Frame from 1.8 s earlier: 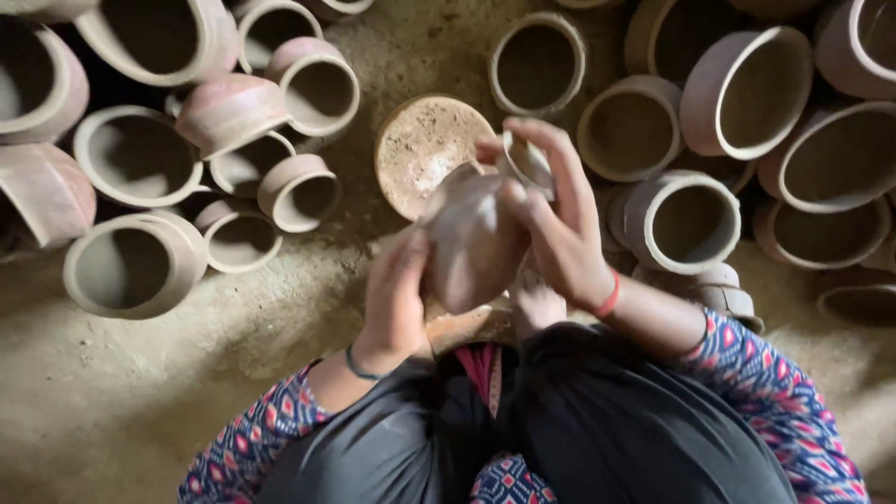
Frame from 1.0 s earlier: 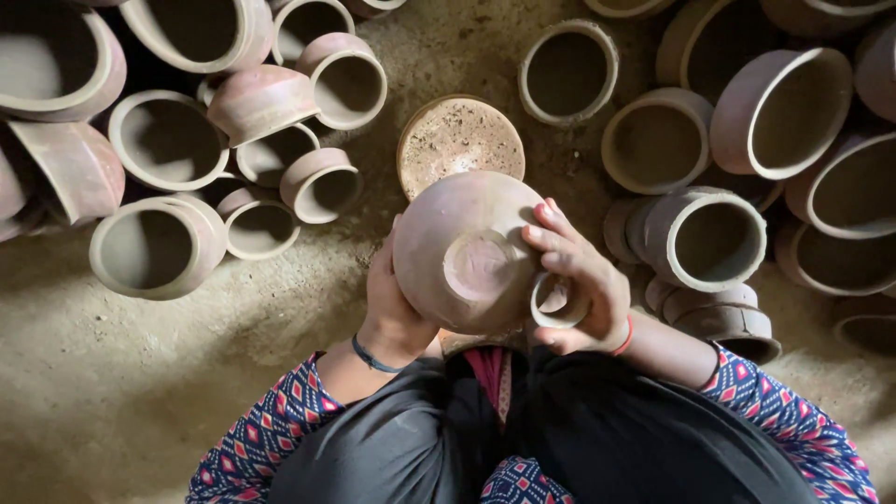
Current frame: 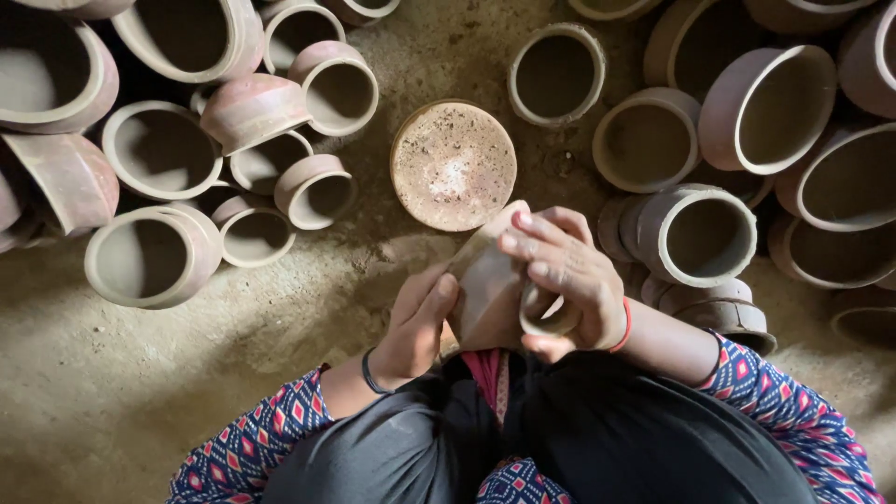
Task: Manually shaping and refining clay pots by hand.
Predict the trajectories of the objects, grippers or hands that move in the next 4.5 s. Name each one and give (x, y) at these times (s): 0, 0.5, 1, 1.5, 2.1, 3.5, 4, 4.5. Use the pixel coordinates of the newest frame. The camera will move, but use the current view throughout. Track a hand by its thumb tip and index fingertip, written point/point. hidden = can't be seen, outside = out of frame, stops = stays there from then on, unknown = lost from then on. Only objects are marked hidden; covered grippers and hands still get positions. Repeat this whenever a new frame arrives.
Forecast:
small clay pot: (493, 280) (500, 280) (513, 271) (460, 278) (443, 260) (456, 267) stops
ring-shaped scraping tool: (549, 309) (547, 273) (546, 193) (513, 302) (485, 287) (492, 269) (488, 271) (459, 318)
left hand: (449, 278)/(472, 283) (452, 289)/(502, 269) (501, 303)/(512, 299) (440, 239)/(477, 235) (441, 258)/(478, 225) (436, 315)/(479, 281) (441, 295)/(473, 287) (429, 285)/(473, 267)
right hand: (524, 346)/(539, 259) (531, 269)/(511, 248) (560, 191)/(537, 169) (493, 326)/(504, 267) (462, 295)/(473, 257) (468, 284)/(466, 225) (466, 281)/(462, 251) (438, 320)/(439, 293)

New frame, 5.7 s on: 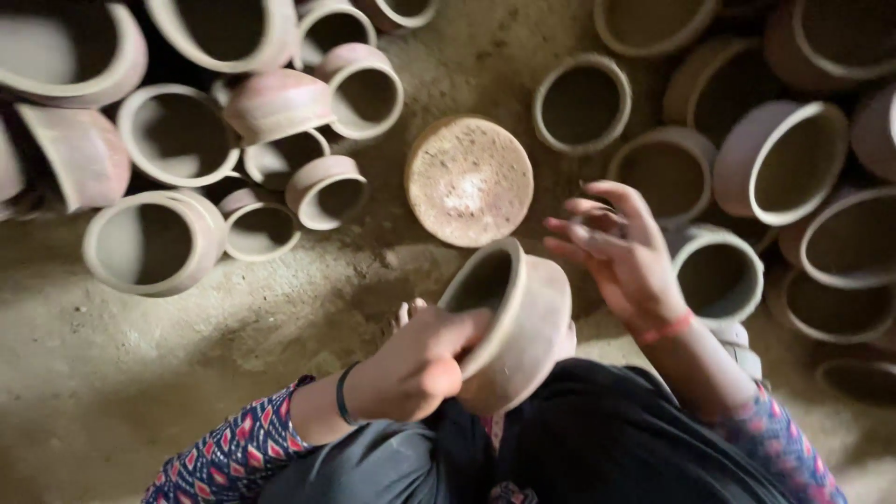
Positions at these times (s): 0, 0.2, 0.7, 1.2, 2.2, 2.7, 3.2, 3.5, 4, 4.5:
small clay pot: (507, 325) (504, 334) (506, 324) (527, 308) (479, 293) (459, 293) (441, 283) (439, 284) (446, 283) (462, 289)
ring-shaped scraping tool: (602, 227) (643, 231) (551, 391) (556, 379) (548, 337) (532, 324) (499, 315) (487, 308) (486, 311) (513, 294)
left hand: (444, 365)/(499, 344) (443, 410)/(484, 374) (472, 390)/(501, 376) (497, 367)/(511, 373) (453, 299)/(496, 291) (450, 284)/(477, 295) (445, 303)/(475, 293) (447, 301)/(469, 301) (448, 287)/(463, 304) (446, 260)/(462, 281)
right hand: (582, 231)/(590, 190) (629, 267)/(654, 177) (524, 412)/(545, 319) (521, 419)/(542, 316) (522, 393)/(534, 304) (500, 353)/(515, 274) (469, 341)/(482, 255) (464, 332)/(472, 248) (468, 321)/(474, 234) (479, 321)/(489, 238)

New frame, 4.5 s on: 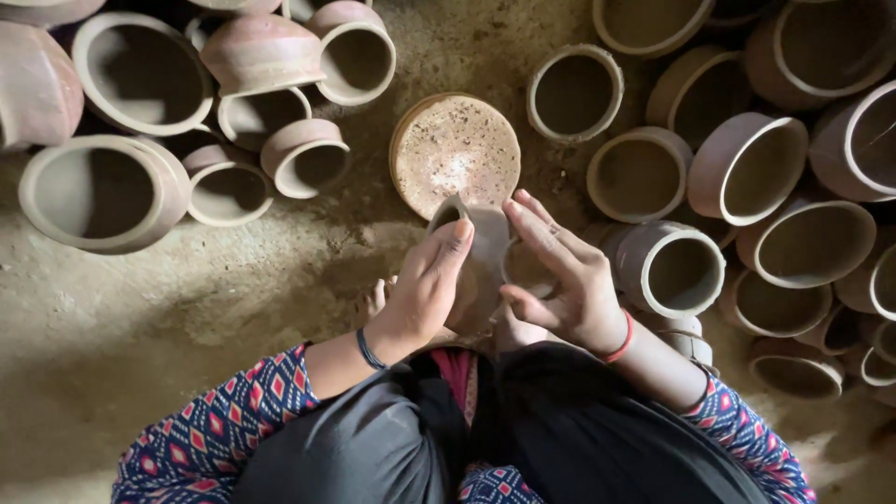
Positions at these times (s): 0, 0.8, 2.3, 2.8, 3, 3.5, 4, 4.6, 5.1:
small clay pot: (476, 262) (486, 276) (491, 258) (488, 249) (491, 255) (492, 254) (495, 258) (516, 267) (498, 243)
ring-shaped scraping tool: (532, 269) (515, 308) (546, 302) (535, 285) (564, 278) (551, 277) (521, 342) (583, 225) (530, 297)
left hand: (462, 230)/(472, 255) (469, 260)/(492, 271) (498, 275)/(533, 228) (515, 336)/(528, 260) (497, 326)/(522, 261) (489, 291)/(524, 253) (460, 224)/(507, 227) (518, 274)/(510, 285) (510, 279)/(531, 220)
right hand: (493, 295)/(512, 209) (507, 339)/(502, 271) (510, 334)/(531, 259) (501, 324)/(527, 247) (532, 326)/(542, 244) (522, 315)/(531, 236) (518, 373)/(515, 307) (579, 238)/(569, 181) (486, 322)/(543, 247)

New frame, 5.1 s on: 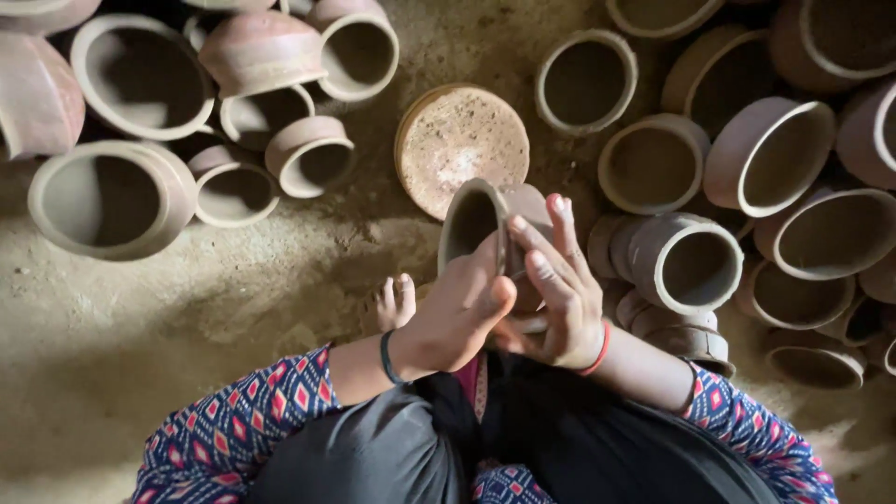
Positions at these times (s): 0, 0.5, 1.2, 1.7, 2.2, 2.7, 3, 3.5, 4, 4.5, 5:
small clay pot: (493, 245) (472, 251) (474, 245) (482, 250) (484, 245) (482, 242) (477, 254) (497, 290) (508, 277) (479, 266) (484, 263)
ring-shaped scraping tool: (526, 301) (533, 284) (525, 277) (557, 281) (543, 303) (525, 302) (542, 291) (538, 303) (570, 256) (518, 297) (526, 312)
left hand: (503, 286)/(528, 219) (484, 281)/(513, 225) (492, 299)/(521, 240) (454, 228)/(515, 212) (451, 218)/(502, 193) (481, 234)/(521, 204) (469, 238)/(498, 225) (470, 250)/(495, 282) (500, 272)/(525, 258) (484, 258)/(512, 231) (455, 232)/(506, 225)
right hand: (482, 326)/(538, 250) (513, 323)/(521, 240) (494, 316)/(507, 237) (526, 314)/(550, 236) (513, 330)/(544, 255) (488, 310)/(533, 252) (510, 321)/(527, 249) (537, 299)/(535, 278) (555, 281)/(564, 214) (486, 322)/(510, 255) (495, 330)/(518, 264)

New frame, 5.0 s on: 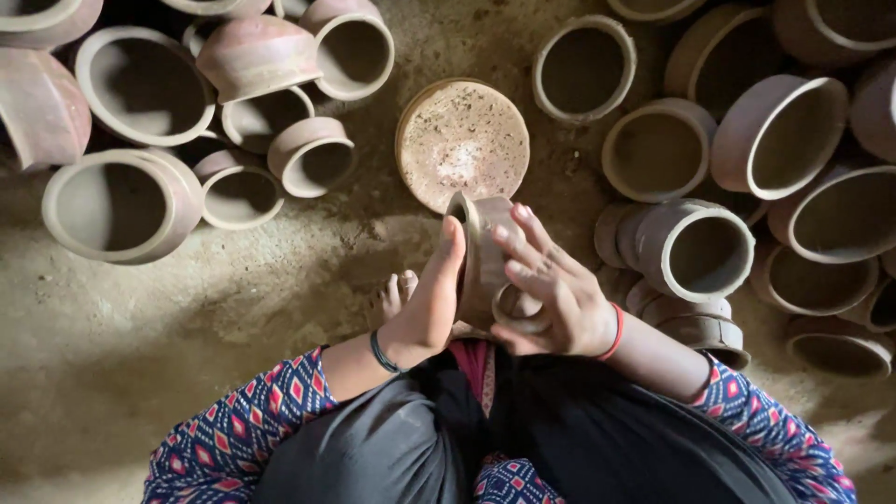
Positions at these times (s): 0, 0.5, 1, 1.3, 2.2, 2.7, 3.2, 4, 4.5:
small clay pot: (480, 259) (469, 258) (462, 258) (462, 254) (464, 251) (467, 255) (503, 277) (487, 262) (476, 276)
ring-shaped scraping tool: (522, 308) (515, 287) (533, 287) (527, 280) (528, 280) (527, 276) (561, 245) (530, 289) (541, 298)
left hand: (451, 229)/(504, 219) (480, 280)/(513, 232) (527, 344)/(513, 260) (515, 335)/(511, 251) (512, 334)/(511, 260) (517, 332)/(515, 262) (524, 353)/(538, 277) (493, 312)/(535, 256) (524, 362)/(531, 272)
right hand: (492, 326)/(512, 260) (486, 319)/(499, 251) (509, 319)/(512, 254) (501, 315)/(503, 251) (500, 318)/(505, 245) (498, 312)/(506, 243) (586, 245)/(546, 214) (498, 318)/(528, 237) (521, 334)/(519, 260)

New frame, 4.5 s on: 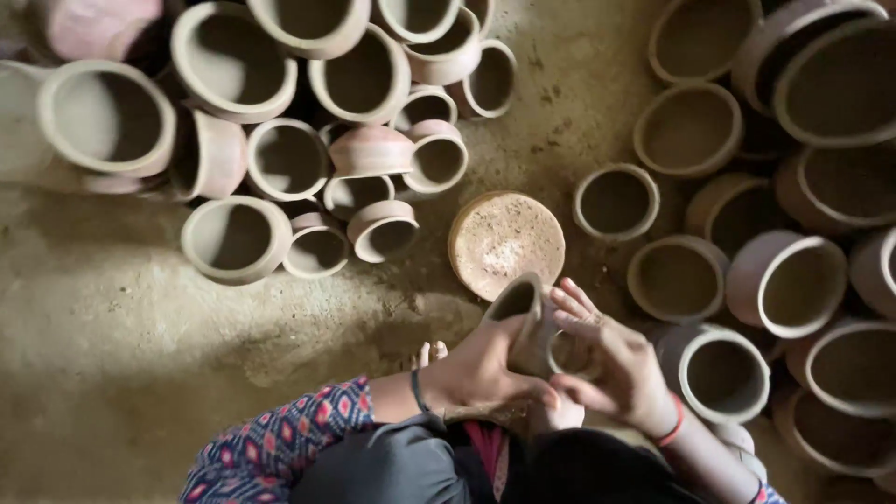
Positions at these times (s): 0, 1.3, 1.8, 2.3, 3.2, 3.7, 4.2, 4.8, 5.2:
small clay pot: (521, 325) (508, 302) (420, 327) (406, 325) (494, 259) stops
ring-shaped scraping tool: (574, 353) (603, 309) hidden hidden (518, 224) (475, 246) (525, 293) (472, 222) (518, 216)
left hand: (556, 401)/(567, 328) (532, 373)/(532, 335) (423, 320)/(415, 314) (421, 333)/(412, 314) (512, 292)/(511, 292) (506, 291)/(504, 290) (518, 280)/(510, 275) (460, 242)/(449, 227) (459, 245)/(460, 219)
right hand: (553, 383)/(558, 318) (579, 323)/(590, 283) (498, 309)/(480, 279) (451, 258)/(450, 236) (525, 227)/(509, 214) (478, 255)/(454, 240) (528, 302)/(536, 275) (468, 228)/(466, 196) (504, 232)/(499, 209)

